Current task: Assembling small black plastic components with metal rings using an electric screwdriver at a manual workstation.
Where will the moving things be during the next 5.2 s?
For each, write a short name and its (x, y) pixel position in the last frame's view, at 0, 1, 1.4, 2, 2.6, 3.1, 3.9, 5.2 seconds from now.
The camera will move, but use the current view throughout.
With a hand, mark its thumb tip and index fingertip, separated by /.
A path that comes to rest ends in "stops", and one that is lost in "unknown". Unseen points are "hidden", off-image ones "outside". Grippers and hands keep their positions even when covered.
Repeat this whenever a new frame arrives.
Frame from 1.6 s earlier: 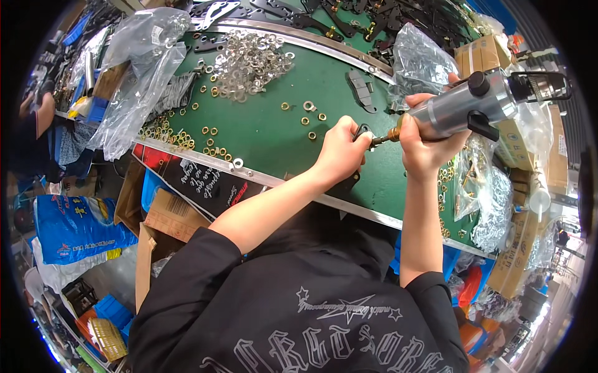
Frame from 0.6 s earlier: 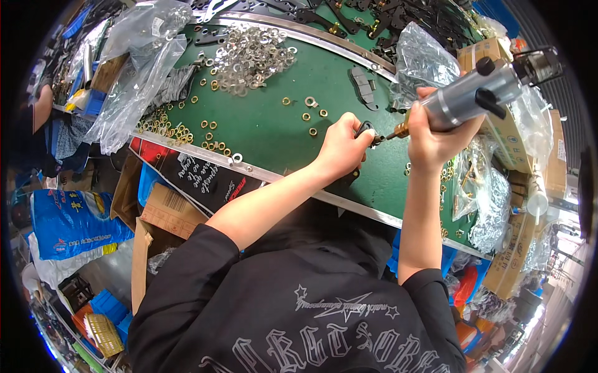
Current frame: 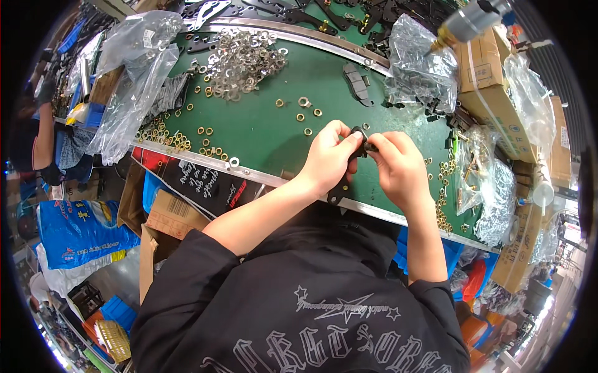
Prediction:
black bracket with brass pins: (349, 165) (305, 152) (114, 115) hidden hidden hidden hidden hidden
black bracket with holes: hidden hidden hidden hidden outside (376, 139) (376, 147) (376, 147)
brass threaded pin: hidden hidden hidden hidden hidden hidden (410, 166) (389, 189)
silver washer: (304, 102) (304, 102) (304, 102) (304, 102) (304, 102) (304, 102) (323, 97) (395, 187)
left hand: (359, 134)/(355, 144) (297, 109)/(308, 128) (90, 106)/(101, 111) outside outside (340, 189)/(358, 166) (323, 106)/(325, 101) (385, 196)/(389, 180)
right hand: (375, 153)/(373, 137) (366, 159)/(363, 164) (366, 166)/(369, 171) (358, 162)/(362, 167) (359, 166)/(363, 169) (470, 177)/(474, 176) (412, 173)/(414, 164) (398, 179)/(387, 173)

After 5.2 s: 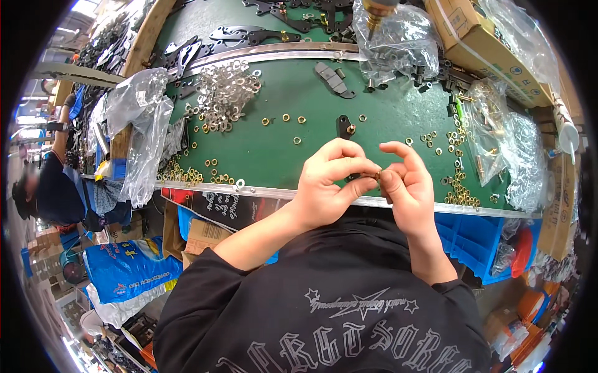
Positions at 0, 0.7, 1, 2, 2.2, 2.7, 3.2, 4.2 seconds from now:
black bracket with holes: (344, 132) (365, 157) (390, 148) (362, 188) (356, 184) (343, 166) stops
brass threaded pin: (379, 177) (395, 162) (409, 165) (384, 176) (370, 172) (358, 143) (357, 143) hidden
left hand: (375, 186)/(375, 168) (361, 162)/(360, 147) (397, 150)/(377, 154) (364, 151)/(372, 175) (359, 152)/(364, 168) (354, 131)/(343, 140) (349, 131)/(341, 140) (357, 135)/(348, 142)
right hand: (384, 165)/(376, 161) (404, 161)/(393, 156) (416, 163)/(404, 151) (387, 180)/(385, 171) (378, 171)/(378, 158) (363, 150)/(360, 140) (390, 102)/(388, 105) (367, 146)/(366, 141)

